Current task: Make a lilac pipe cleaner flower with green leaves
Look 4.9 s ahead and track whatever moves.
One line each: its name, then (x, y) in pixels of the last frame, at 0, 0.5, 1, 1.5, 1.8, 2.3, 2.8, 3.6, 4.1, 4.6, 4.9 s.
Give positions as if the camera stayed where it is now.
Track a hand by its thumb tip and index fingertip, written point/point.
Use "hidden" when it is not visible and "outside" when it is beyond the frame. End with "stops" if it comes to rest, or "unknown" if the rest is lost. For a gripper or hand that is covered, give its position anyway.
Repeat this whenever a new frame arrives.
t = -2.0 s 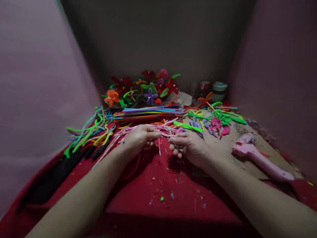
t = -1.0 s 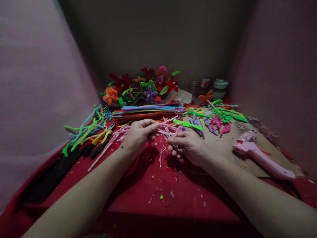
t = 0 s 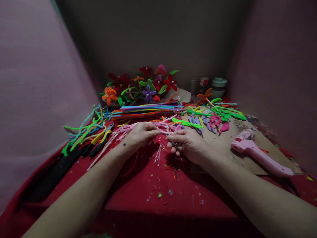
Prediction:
larger bundle of white flower stamens: (174, 142) (170, 139) (174, 143) (173, 142) (172, 142) (168, 140) (156, 134) (106, 115) hidden hidden hidden
left hand: (163, 133)/(159, 138) (166, 129)/(164, 132) (157, 124)/(153, 127) (162, 144)/(154, 148) (164, 132)/(163, 134) (169, 138)/(166, 142) (157, 125)/(157, 129) (108, 113)/(108, 115) (111, 114)/(108, 115) (160, 157)/(152, 157) (155, 155)/(152, 159)
right hand: (168, 138)/(169, 141) (165, 140)/(168, 144) (165, 139)/(168, 142) (166, 138)/(169, 141) (166, 138)/(167, 142) (164, 144)/(162, 147) (168, 137)/(162, 143) (167, 137)/(162, 141) (170, 133)/(166, 136) (173, 132)/(169, 133) (174, 131)/(171, 133)

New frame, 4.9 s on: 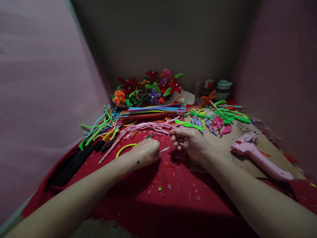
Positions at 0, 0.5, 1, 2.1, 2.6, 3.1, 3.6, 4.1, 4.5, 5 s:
small bunch of pink-white flower stamens: (164, 150) (164, 137) (154, 143) (157, 145) (156, 147) (157, 148) (157, 148) (157, 148) (157, 146) (157, 145)
left hand: (157, 153)/(154, 156) (164, 142)/(164, 145) (154, 138)/(157, 132) (154, 142)/(160, 137) (161, 144)/(159, 145) (161, 144)/(160, 142) (159, 145)/(162, 142) (158, 143)/(161, 144) (155, 137)/(156, 140) (153, 136)/(154, 139)
right hand: (175, 131)/(172, 133) (162, 139)/(162, 142) (158, 145)/(158, 150) (159, 148)/(159, 154) stops

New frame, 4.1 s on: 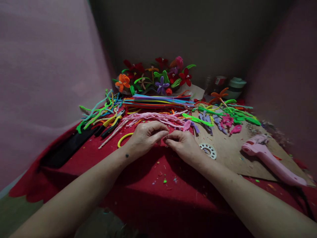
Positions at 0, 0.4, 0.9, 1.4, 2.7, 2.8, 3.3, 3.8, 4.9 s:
left hand: (167, 133)/(170, 135) (165, 126)/(165, 130) (163, 125)/(163, 129) (163, 127)/(159, 133) (168, 134)/(172, 135) (167, 132)/(172, 131) (168, 132)/(170, 130) (167, 136)/(170, 137) (169, 132)/(169, 130)
right hand: (167, 141)/(163, 145) (166, 140)/(163, 146) (166, 141)/(163, 145) (166, 138)/(168, 141) (168, 139)/(168, 145) (167, 139)/(168, 145) (168, 139)/(165, 143) stops

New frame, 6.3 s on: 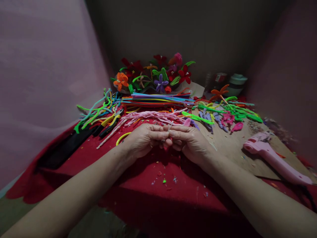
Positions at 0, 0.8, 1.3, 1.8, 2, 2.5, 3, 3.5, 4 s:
small bunch of pink-white flower stamens: (169, 131) (168, 134) (169, 137) (167, 135) (167, 137) (184, 135) (188, 136) (184, 139) (183, 139)
scissors with yellow and orange handles: (125, 138) (125, 138) (125, 138) (125, 138) (125, 138) (125, 138) (137, 138) (130, 139) (92, 127)
left hand: (170, 136)/(172, 139) (170, 133)/(167, 134) (170, 132)/(166, 133) (167, 130)/(166, 130) (166, 129)/(166, 131) (155, 151)/(157, 149) (136, 144)/(135, 141) (127, 145)/(132, 137) (107, 126)/(111, 126)
right hand: (170, 134)/(164, 129) (167, 141)/(171, 143) (167, 139)/(167, 143) (165, 139)/(169, 146) (165, 140)/(168, 147) (180, 126)/(183, 132) (185, 128)/(186, 134) (180, 133)/(183, 139) (179, 136)/(183, 143)

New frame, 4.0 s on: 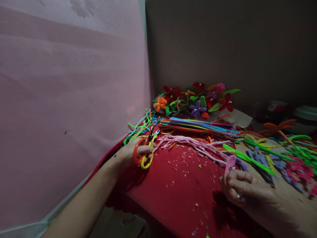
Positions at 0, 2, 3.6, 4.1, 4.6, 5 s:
scissors with yellow and orange handles: (145, 149) hidden (123, 130) (133, 140) (137, 137) (138, 136)
right hand: (230, 182)/(236, 192) (230, 183)/(231, 191) (227, 185)/(228, 191) (227, 182)/(229, 189) (227, 184)/(229, 191) (228, 187)/(229, 193)

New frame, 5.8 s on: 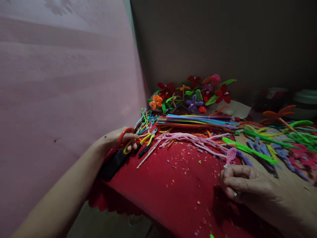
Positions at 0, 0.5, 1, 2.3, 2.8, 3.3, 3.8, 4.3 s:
small bunch of pink-white flower stamens: (231, 182) (231, 182) (229, 182) (234, 154) (225, 153) (225, 152) (229, 166) hidden
scissors with yellow and orange handles: (128, 140) (172, 164) stops
short teal pipe cleaner piece: hidden hidden hidden (239, 157) (235, 158) (232, 158) (233, 159) hidden
left hand: (139, 139)/(136, 143) (172, 165)/(168, 160) unknown
right hand: (225, 180)/(229, 187) (226, 180)/(228, 187) (223, 179)/(225, 185) (233, 159)/(230, 160) (231, 163)/(230, 165) (226, 163)/(228, 172) (233, 167)/(232, 169) (232, 163)/(232, 172)

